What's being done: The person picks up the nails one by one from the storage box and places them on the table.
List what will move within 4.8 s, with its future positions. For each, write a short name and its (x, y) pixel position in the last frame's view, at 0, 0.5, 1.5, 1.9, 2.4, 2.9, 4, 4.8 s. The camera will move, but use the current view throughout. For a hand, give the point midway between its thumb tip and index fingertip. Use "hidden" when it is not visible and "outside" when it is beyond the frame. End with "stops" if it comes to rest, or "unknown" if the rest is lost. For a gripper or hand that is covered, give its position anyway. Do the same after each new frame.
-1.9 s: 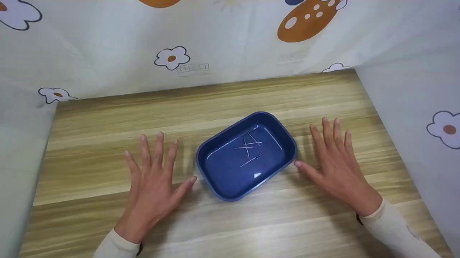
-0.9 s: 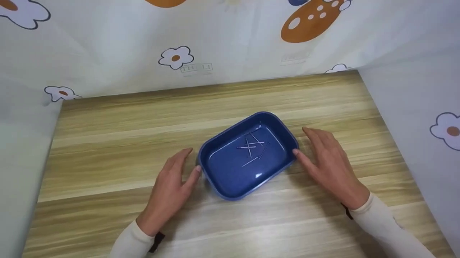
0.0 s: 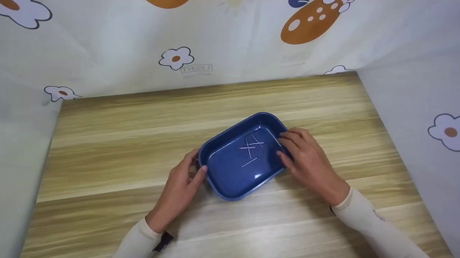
small dark metal nail: hidden hidden hidden hidden hidden hidden (264, 147) (279, 149)
right hand: (275, 149) (262, 150) (257, 158) (259, 158) (259, 159) (257, 154) (265, 150) (278, 151)

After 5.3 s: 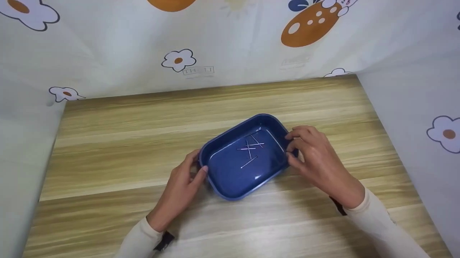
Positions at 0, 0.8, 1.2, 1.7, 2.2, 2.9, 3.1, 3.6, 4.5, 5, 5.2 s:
small dark metal nail: (290, 153) (301, 159) (304, 161) (304, 164) (300, 167) (298, 166) (298, 167) (298, 168) hidden hidden hidden
right hand: (289, 155) (300, 161) (304, 163) (303, 167) (299, 169) (297, 168) (297, 168) (298, 162) (290, 152) (281, 150) (277, 150)

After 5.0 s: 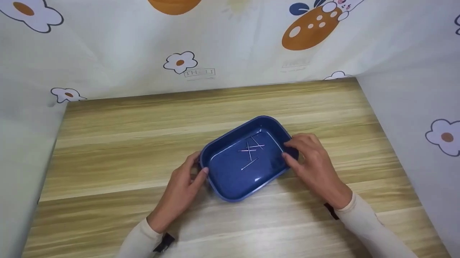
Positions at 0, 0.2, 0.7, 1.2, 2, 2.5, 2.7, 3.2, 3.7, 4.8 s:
right hand: (281, 152) (277, 152) (268, 153) (261, 156) (258, 158) (257, 159) (256, 159) (254, 159) (254, 161) (260, 159)

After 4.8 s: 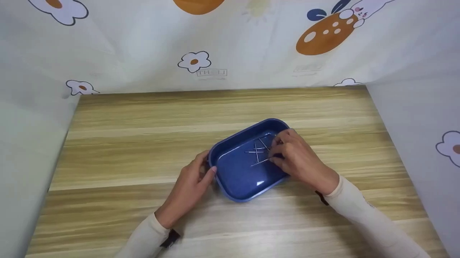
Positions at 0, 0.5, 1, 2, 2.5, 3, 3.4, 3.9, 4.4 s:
long silver metal nail: (260, 162) (264, 163) (270, 164) (284, 165) (290, 166) (298, 169) (303, 172) (302, 178) (297, 185)
right hand: (268, 161) (273, 162) (280, 164) (294, 167) (299, 169) (306, 172) (311, 175) (311, 181) (303, 188)

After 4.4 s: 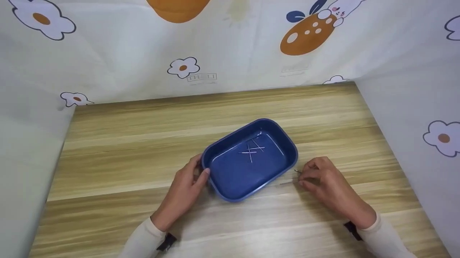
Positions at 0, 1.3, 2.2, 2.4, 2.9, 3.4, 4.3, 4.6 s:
right hand: (296, 185) (294, 190) (295, 184) (294, 180) (295, 168) (290, 161) (281, 159) (279, 159)

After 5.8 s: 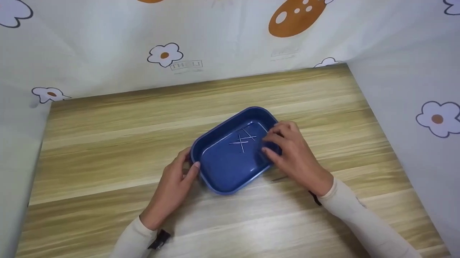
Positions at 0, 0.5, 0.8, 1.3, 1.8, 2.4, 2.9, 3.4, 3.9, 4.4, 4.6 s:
silver metal nail: (241, 144) (241, 144) (241, 144) (241, 144) (241, 142) (242, 140) (254, 141) (267, 146) (281, 158) (290, 177) (293, 181)
right hand: (260, 148) (251, 147) (248, 149) (238, 146) (240, 145) (247, 144) (258, 144) (273, 153) (284, 162) (291, 179) (293, 181)

